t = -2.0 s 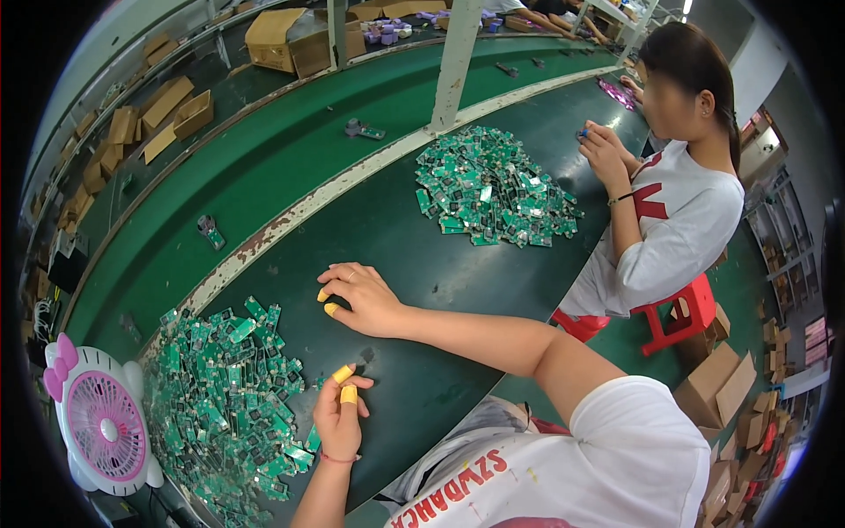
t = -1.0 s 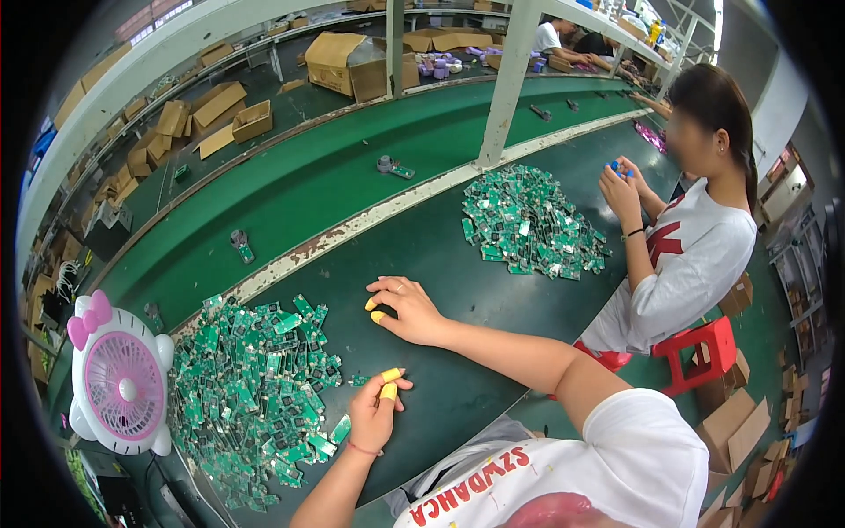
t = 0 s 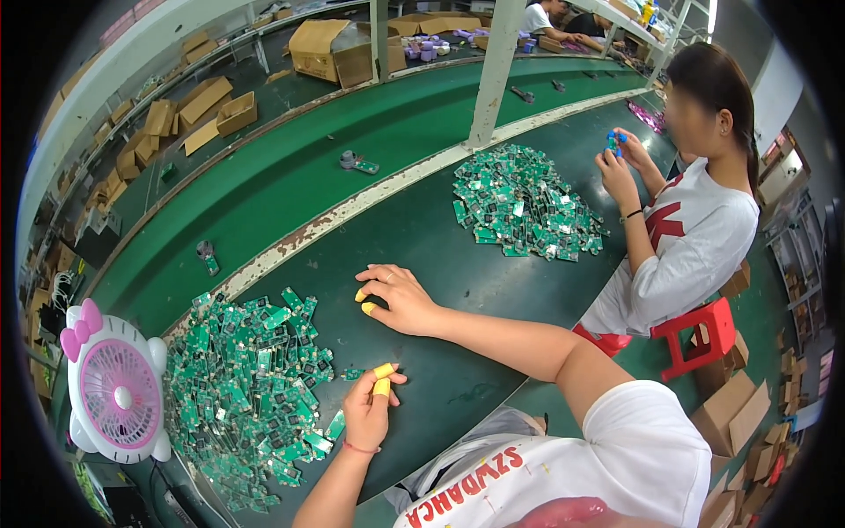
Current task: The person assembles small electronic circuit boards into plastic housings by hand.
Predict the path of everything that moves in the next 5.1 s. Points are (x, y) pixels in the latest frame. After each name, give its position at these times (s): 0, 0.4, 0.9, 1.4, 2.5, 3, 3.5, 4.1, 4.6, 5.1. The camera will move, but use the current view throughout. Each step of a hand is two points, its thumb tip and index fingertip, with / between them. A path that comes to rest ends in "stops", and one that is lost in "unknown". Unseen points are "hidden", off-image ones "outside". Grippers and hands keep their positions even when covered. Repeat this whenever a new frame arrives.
left hand: (383, 390)/(394, 368) (383, 391)/(394, 369) (383, 393)/(397, 370) (384, 392)/(397, 370) (397, 370)/(406, 352) (385, 386)/(395, 365) (382, 390)/(394, 371) (385, 391)/(398, 370) (385, 389)/(397, 368) (384, 393)/(383, 365)

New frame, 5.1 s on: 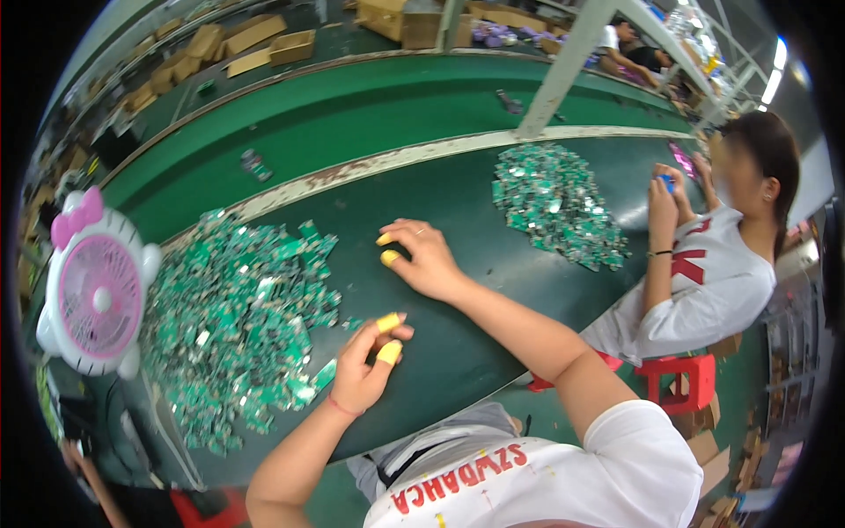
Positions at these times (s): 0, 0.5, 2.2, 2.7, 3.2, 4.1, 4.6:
gray and magenta plastic housing: (510, 102) (510, 102) (510, 102) (510, 102) (451, 97) (371, 298) (372, 314)
small green circuit board: (351, 323) (351, 323) (351, 323) (351, 323) (351, 323) (327, 259) (345, 280)
right hand: (390, 258)/(388, 239) (389, 255)/(387, 239) (394, 256)/(393, 242) (389, 258)/(387, 245) (447, 100)/(450, 82) (404, 277)/(392, 271) (384, 274)/(374, 279)

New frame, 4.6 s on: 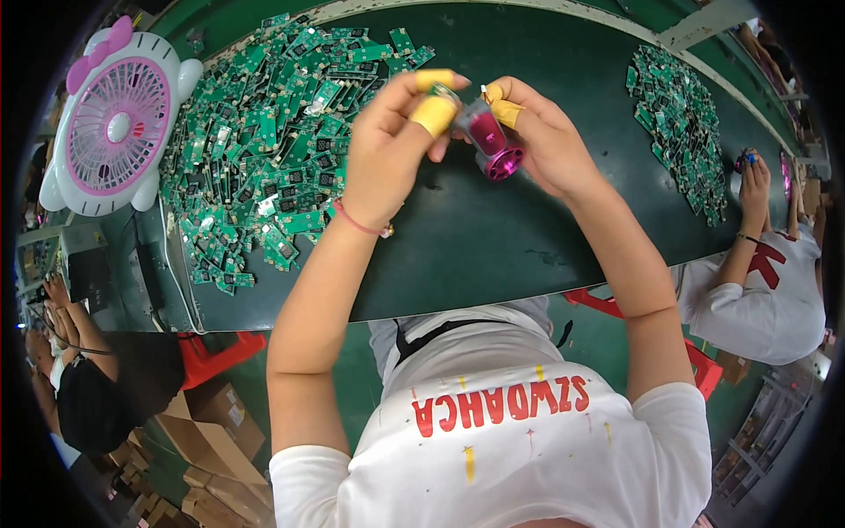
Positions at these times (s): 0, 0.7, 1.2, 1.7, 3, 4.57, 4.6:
gray and magenta plastic housing: (490, 139) (513, 150) (532, 166) (536, 172) (488, 145) (473, 115) (473, 114)
small green circuit board: (445, 94) (453, 101) (490, 123) (494, 126) (495, 93) (476, 140) (476, 140)
left hand: (439, 109)/(453, 80) (458, 121)/(468, 95) (470, 137)/(493, 103) (470, 142)/(502, 102) (475, 119)/(478, 91) (459, 109)/(448, 62) (458, 108)/(446, 61)
right hand: (494, 105)/(480, 107) (508, 129)/(490, 124) (505, 134)/(488, 138) (515, 121)/(498, 149) (516, 119)/(510, 99) (484, 124)/(484, 102) (484, 124)/(484, 103)

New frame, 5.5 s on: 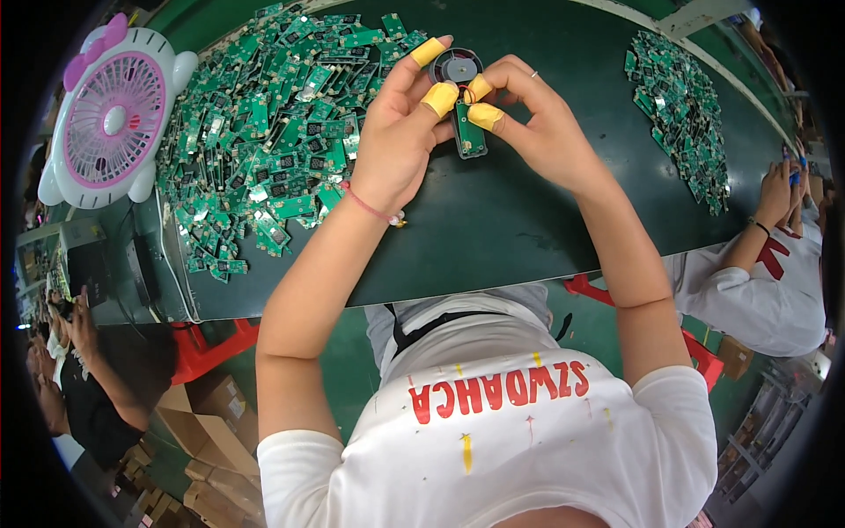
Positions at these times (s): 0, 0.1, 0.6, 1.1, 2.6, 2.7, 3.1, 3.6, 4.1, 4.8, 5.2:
gray and magenta plastic housing: (462, 95) (464, 93) (489, 70) outside hidden outside outside hidden hidden hidden hidden
small green circuit board: (470, 129) (471, 129) (463, 142) outside hidden hidden outside hidden hidden hidden hidden
gray and magenta plastic housing: hidden hidden hidden outside (492, 38) (494, 85) (479, 155) (480, 150) (486, 150) (505, 163) (506, 164)
small green circuit board: hidden hidden hidden hidden hidden hidden hidden (447, 63) (436, 74) (468, 97) (472, 97)
left hand: (449, 87)/(444, 43) (447, 88)/(443, 44) (463, 114)/(439, 55) (493, 142)/(497, 111) (480, 123)/(491, 103) (454, 85)/(462, 63) (385, 24)/(378, 18) (440, 83)/(435, 65) (428, 94)/(432, 70) (455, 117)/(470, 84) (437, 112)/(465, 77)
right hand: (480, 119)/(475, 98) (474, 120)/(473, 95) (456, 140)/(456, 135) outside (522, 52)/(511, 39) (521, 96)/(515, 87) (494, 136)/(494, 127) (477, 98)/(460, 89) (478, 113)/(462, 120) (487, 111)/(468, 121) (483, 110)/(472, 123)

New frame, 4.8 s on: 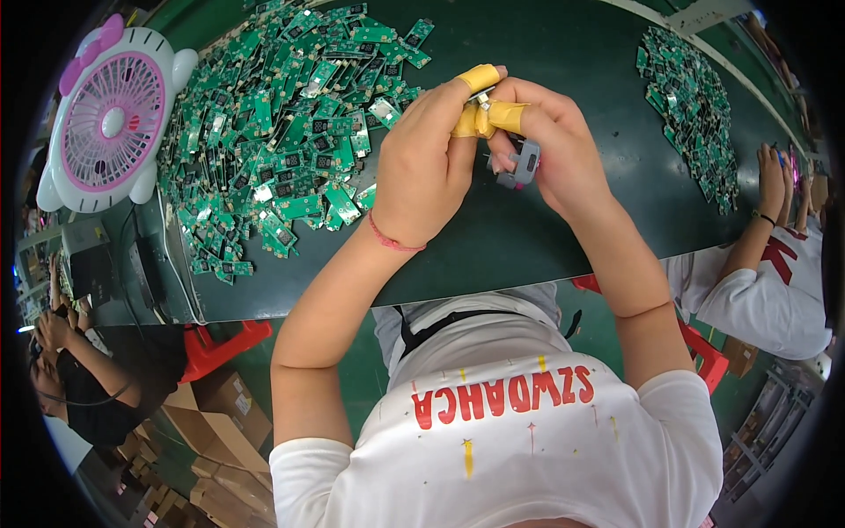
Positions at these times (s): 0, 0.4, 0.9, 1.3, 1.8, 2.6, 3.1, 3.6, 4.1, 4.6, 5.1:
gray and magenta plastic housing: (520, 165) (515, 165) (498, 167) (495, 165) (460, 118) (452, 131) (465, 131) (445, 95) (450, 90) (453, 88) (450, 74)
small green circuit board: (481, 95) (488, 96) (498, 95) (500, 95) (512, 53) (502, 64) (488, 71) (477, 117) (472, 117) (473, 120) (458, 111)
left hand: (467, 116)/(483, 81) (448, 111)/(478, 75) (453, 112)/(481, 71) (463, 127)/(485, 86) (468, 92)/(504, 109) (489, 121)/(471, 68) (493, 126)/(475, 71) (453, 90)/(435, 32) (444, 87)/(428, 27) (434, 85)/(423, 28) (428, 73)/(412, 26)
right hand: (501, 110)/(481, 120) (497, 109)/(485, 122) (505, 111)/(487, 124) (505, 106)/(488, 119) (511, 90)/(509, 81) (518, 77)/(512, 55) (515, 83)/(500, 64) (483, 101)/(475, 76) (476, 106)/(468, 79) (477, 105)/(472, 80) (459, 115)/(464, 110)

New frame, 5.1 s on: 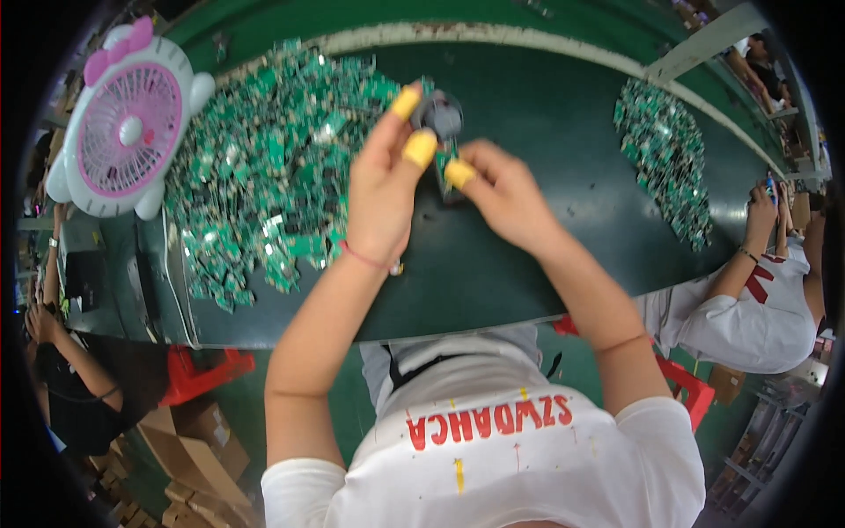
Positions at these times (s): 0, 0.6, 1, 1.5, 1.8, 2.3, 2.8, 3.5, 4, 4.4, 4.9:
gray and magenta plastic housing: (444, 140) hidden outside (95, 115) stops
small green circuit board: (448, 170) hidden (309, 10) (97, 133) stops
left hand: (424, 137)/(412, 91) (454, 147)/(438, 110) (521, 197)/(519, 193) (508, 193)/(513, 188) (502, 198)/(511, 193) (493, 191)/(509, 184) (490, 193)/(504, 188) (504, 227)/(522, 210) (500, 221)/(519, 207) (493, 193)/(508, 186) (490, 194)/(508, 187)
right hand: (449, 174)/(453, 170) (484, 75)/(482, 93) (444, 6)/(457, 16) (445, 31)/(437, 16) (491, 92)/(474, 72) (514, 121)/(495, 98) (512, 129)/(490, 116) (509, 133)/(486, 123) (501, 130)/(485, 123) stops

